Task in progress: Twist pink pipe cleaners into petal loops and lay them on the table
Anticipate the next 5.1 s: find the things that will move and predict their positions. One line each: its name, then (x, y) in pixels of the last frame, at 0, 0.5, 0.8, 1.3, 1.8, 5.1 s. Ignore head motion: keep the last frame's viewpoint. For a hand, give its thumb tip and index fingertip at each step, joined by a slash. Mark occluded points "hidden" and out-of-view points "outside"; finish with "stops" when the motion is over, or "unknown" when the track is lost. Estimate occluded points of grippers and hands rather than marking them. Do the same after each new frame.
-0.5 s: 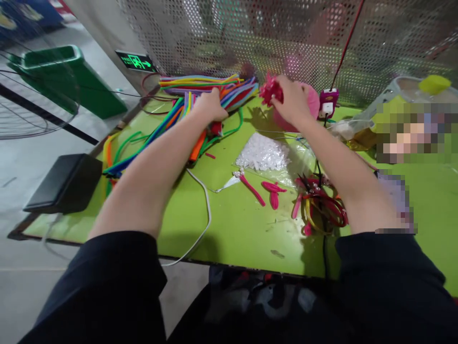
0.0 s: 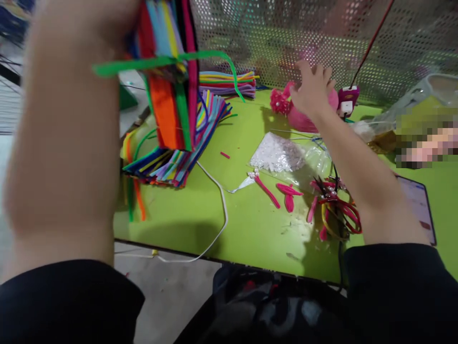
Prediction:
orange, red, green and navy pipe cleaner bundle: (231, 133) (238, 138) (238, 138) (238, 138) (235, 144) (229, 144)
blue, red and light blue pipe cleaner bundle: (262, 96) (274, 97) (274, 97) (274, 97) (255, 63) (219, 108)
yellow, red and purple pipe cleaner bundle: (222, 84) (219, 79) (218, 80) (208, 32) (211, 81) (211, 81)
pink yarn ball: (312, 110) (312, 110) (312, 110) (312, 110) (312, 110) (284, 96)
right hand: (293, 88)/(298, 65) (244, 138)/(246, 120) (235, 159)/(234, 141) (242, 162)/(240, 146) (234, 149)/(231, 147) (355, 156)/(343, 154)

